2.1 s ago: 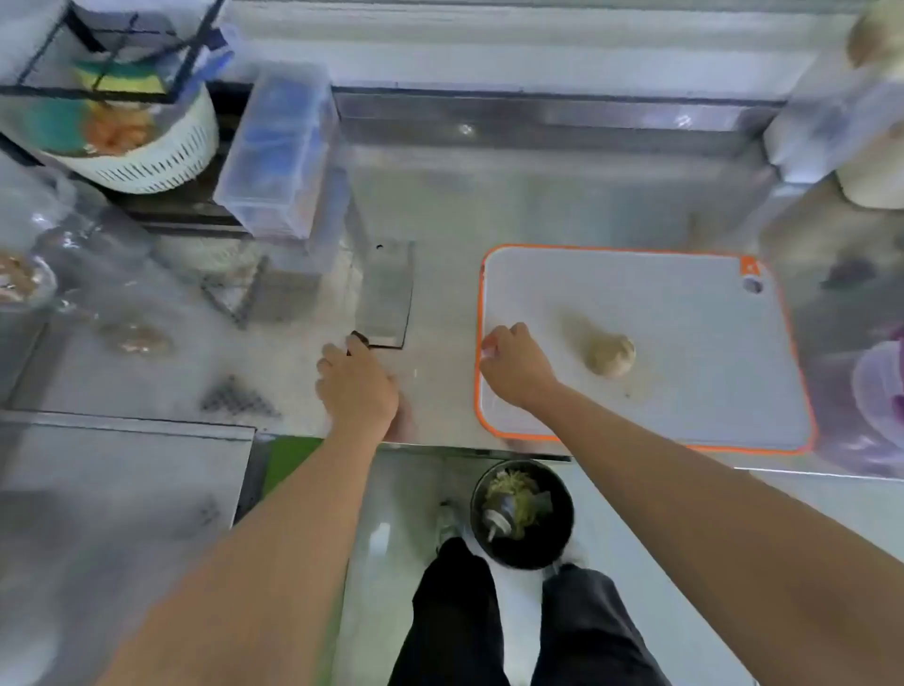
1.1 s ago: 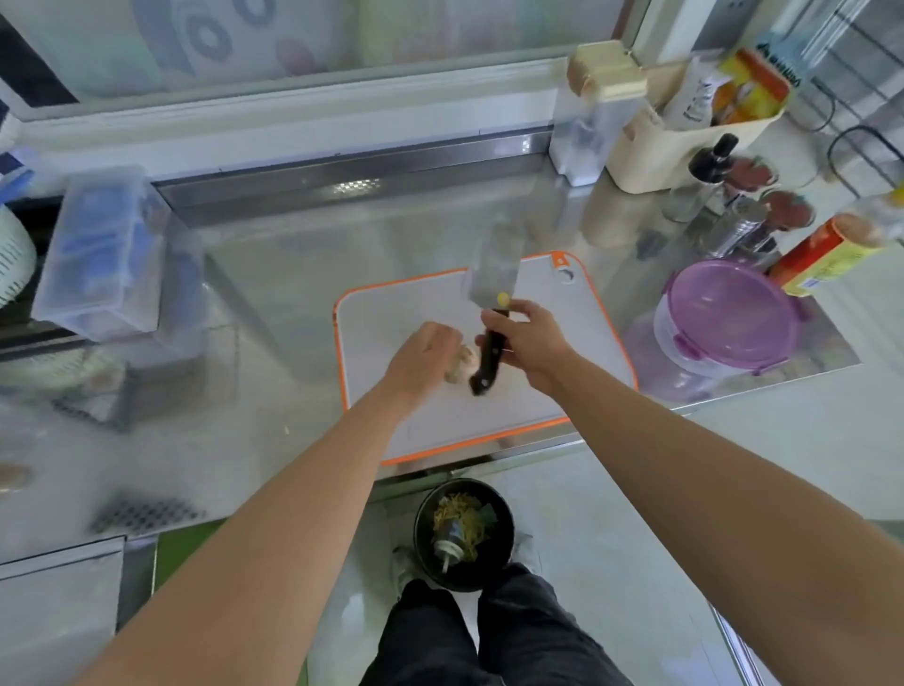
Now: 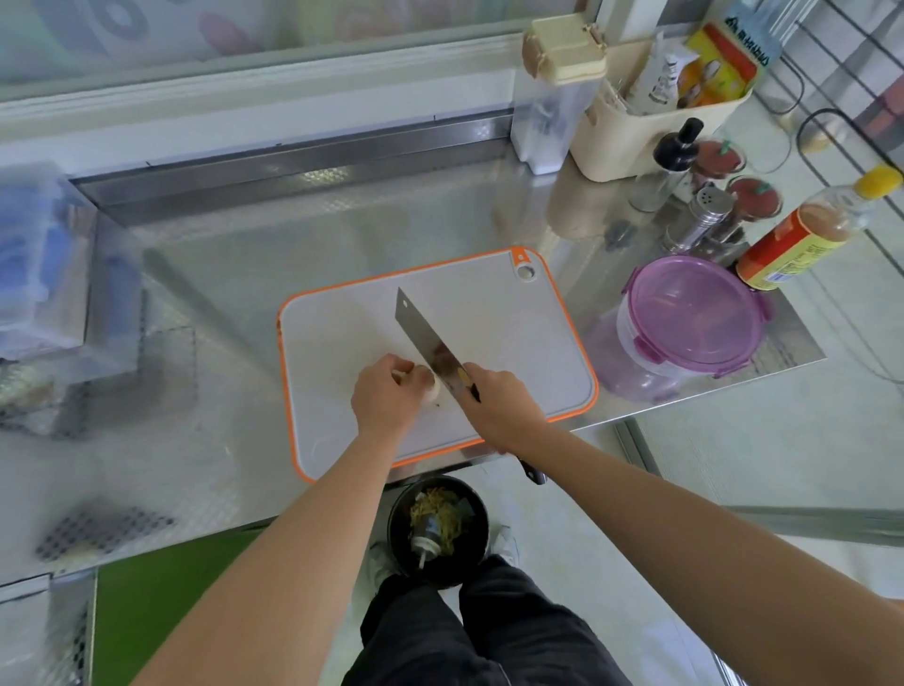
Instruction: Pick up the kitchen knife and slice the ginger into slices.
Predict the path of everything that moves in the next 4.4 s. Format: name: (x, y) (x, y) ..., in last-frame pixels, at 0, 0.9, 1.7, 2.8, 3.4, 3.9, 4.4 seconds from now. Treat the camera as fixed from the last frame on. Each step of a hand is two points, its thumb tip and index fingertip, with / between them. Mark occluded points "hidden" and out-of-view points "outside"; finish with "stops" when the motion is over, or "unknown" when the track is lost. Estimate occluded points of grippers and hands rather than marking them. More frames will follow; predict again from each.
black-handled kitchen knife: (444, 362) (429, 359) (451, 363) (440, 367) (427, 369) (439, 371) (431, 376)
piece of ginger: (424, 383) (428, 385) (419, 380) (414, 393) (418, 396) (422, 398) (411, 402)
left hand: (424, 367)/(414, 370) (426, 365)/(417, 369) (437, 383)/(418, 365) (422, 386)/(408, 380) (426, 386)/(409, 384) (441, 404)/(405, 381) (423, 401)/(402, 385)
right hand: (461, 383)/(471, 393) (461, 398)/(458, 390) (472, 388)/(473, 395) (465, 393)/(469, 404) (468, 410)/(461, 407) (463, 399)/(466, 407) (467, 406)/(471, 415)

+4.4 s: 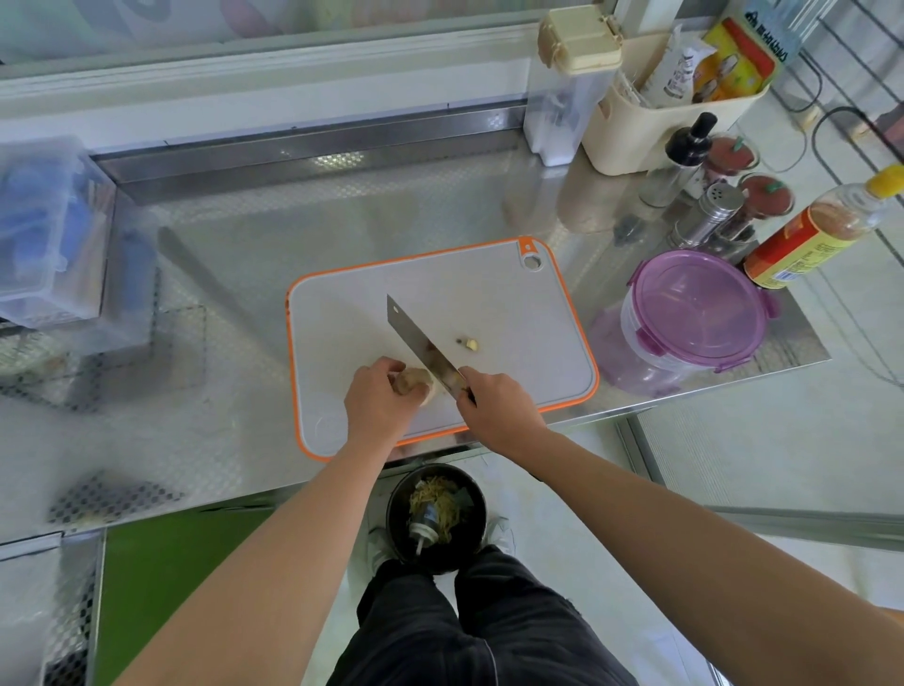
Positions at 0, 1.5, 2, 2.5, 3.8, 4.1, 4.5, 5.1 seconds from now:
black-handled kitchen knife: (434, 358) (431, 357) (423, 364) (420, 354) (427, 349) (416, 337) (412, 341) (424, 324)
left hand: (425, 383)/(405, 367) (415, 389)/(402, 362) (416, 383)/(393, 366) (421, 378)/(396, 369) (412, 370)/(401, 363) stops
right hand: (467, 388)/(472, 397) (457, 389)/(464, 401) (450, 392)/(453, 402) (446, 379)/(456, 394) (459, 374)/(463, 388) (438, 363)/(445, 375) (445, 371)/(445, 374) (449, 360)/(455, 367)

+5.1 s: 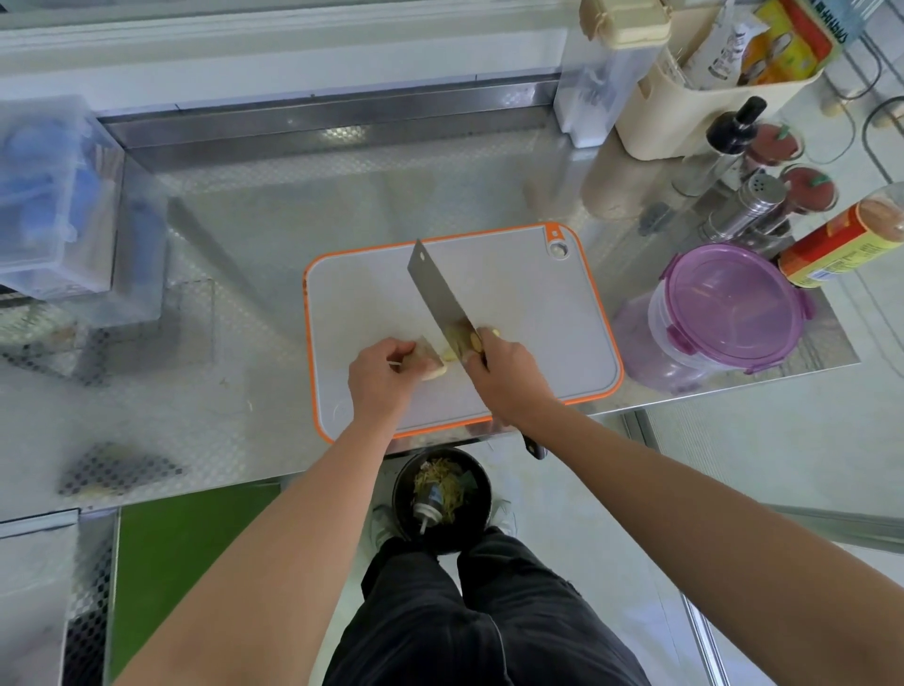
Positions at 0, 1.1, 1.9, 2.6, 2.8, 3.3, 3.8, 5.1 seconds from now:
black-handled kitchen knife: (451, 314) (433, 322) (434, 329) (431, 335) (449, 326) (435, 326) (437, 322) (432, 329)
right hand: (475, 353)/(481, 360) (467, 362)/(465, 364) (470, 366)/(467, 367) (461, 376)/(468, 378) (473, 359)/(480, 366) (461, 355)/(472, 361) (467, 354)/(478, 362) (461, 366)/(463, 370)

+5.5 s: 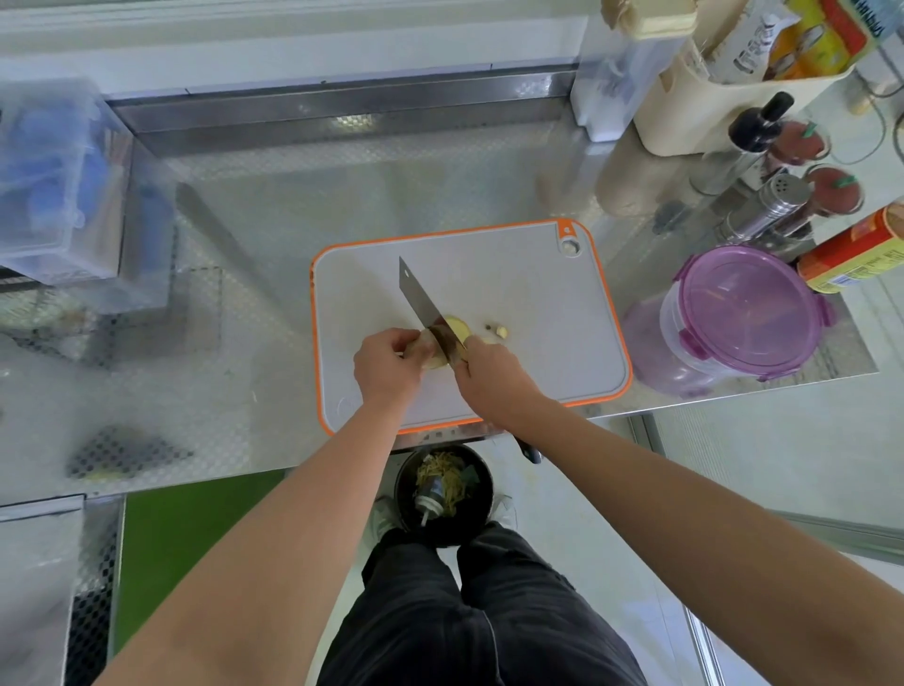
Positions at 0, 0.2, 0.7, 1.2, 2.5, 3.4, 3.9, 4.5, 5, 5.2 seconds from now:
right hand: (464, 363)/(468, 369) (464, 364)/(468, 369) (466, 348)/(476, 356) (469, 355)/(479, 364) (469, 348)/(478, 359) (465, 349)/(465, 347) (465, 352)/(468, 351) (465, 360)/(469, 363) stops

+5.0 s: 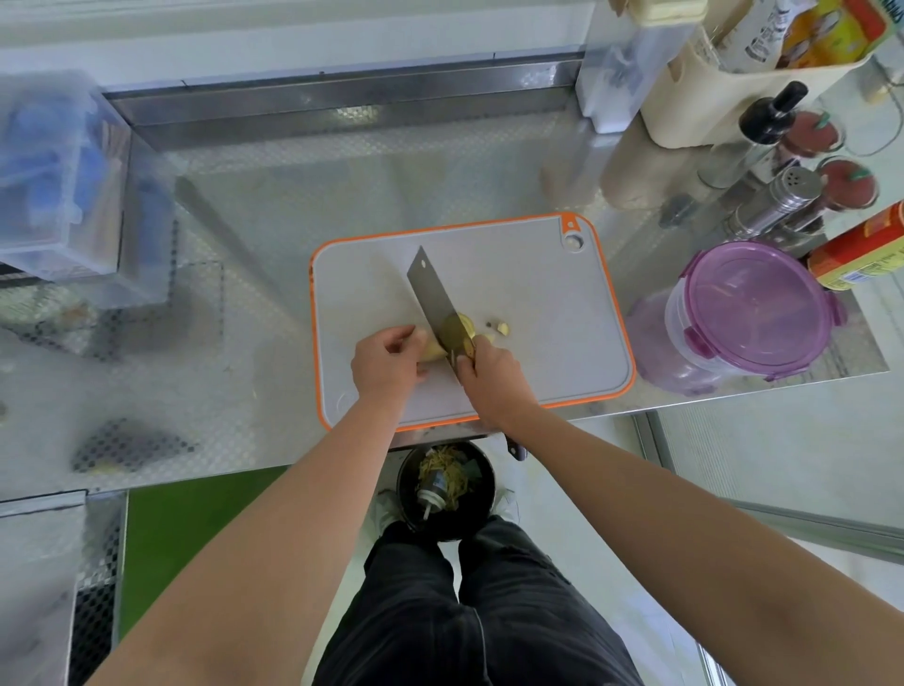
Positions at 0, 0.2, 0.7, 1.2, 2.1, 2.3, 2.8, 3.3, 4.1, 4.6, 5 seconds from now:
left hand: (424, 332)/(419, 328) (420, 340)/(414, 331) (440, 341)/(437, 338) (432, 341)/(436, 334) (431, 337)/(434, 334) (433, 337)/(432, 335) (435, 334)/(441, 333) (426, 342)/(429, 334) (435, 338)/(436, 334) (435, 328)/(433, 327) (427, 335)/(438, 335)

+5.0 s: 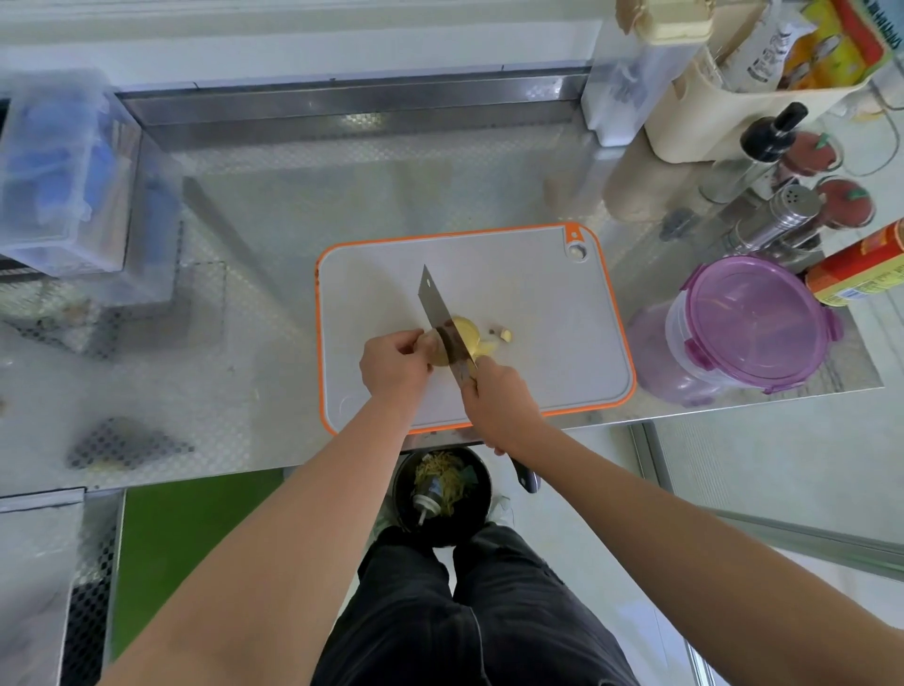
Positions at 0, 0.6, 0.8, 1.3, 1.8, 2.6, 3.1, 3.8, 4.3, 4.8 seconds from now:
black-handled kitchen knife: (449, 334) (448, 315) (445, 320) (444, 318) (437, 316) (453, 310) (446, 319) (447, 315) (450, 321) (436, 310)
left hand: (432, 339)/(443, 338) (431, 339)/(427, 337) (432, 341)/(427, 338) (436, 344)/(439, 339) (432, 339)/(433, 335) (427, 339)/(420, 336) (431, 339)/(421, 336) (436, 339)/(437, 337) stops
right hand: (467, 377)/(473, 384) (474, 353)/(485, 364) (470, 354)/(482, 369) (469, 360)/(475, 363) (462, 358)/(467, 359) (475, 348)/(485, 360) (469, 354)/(483, 370) (468, 353)/(480, 367) (470, 359)/(482, 374) (462, 355)/(466, 352)

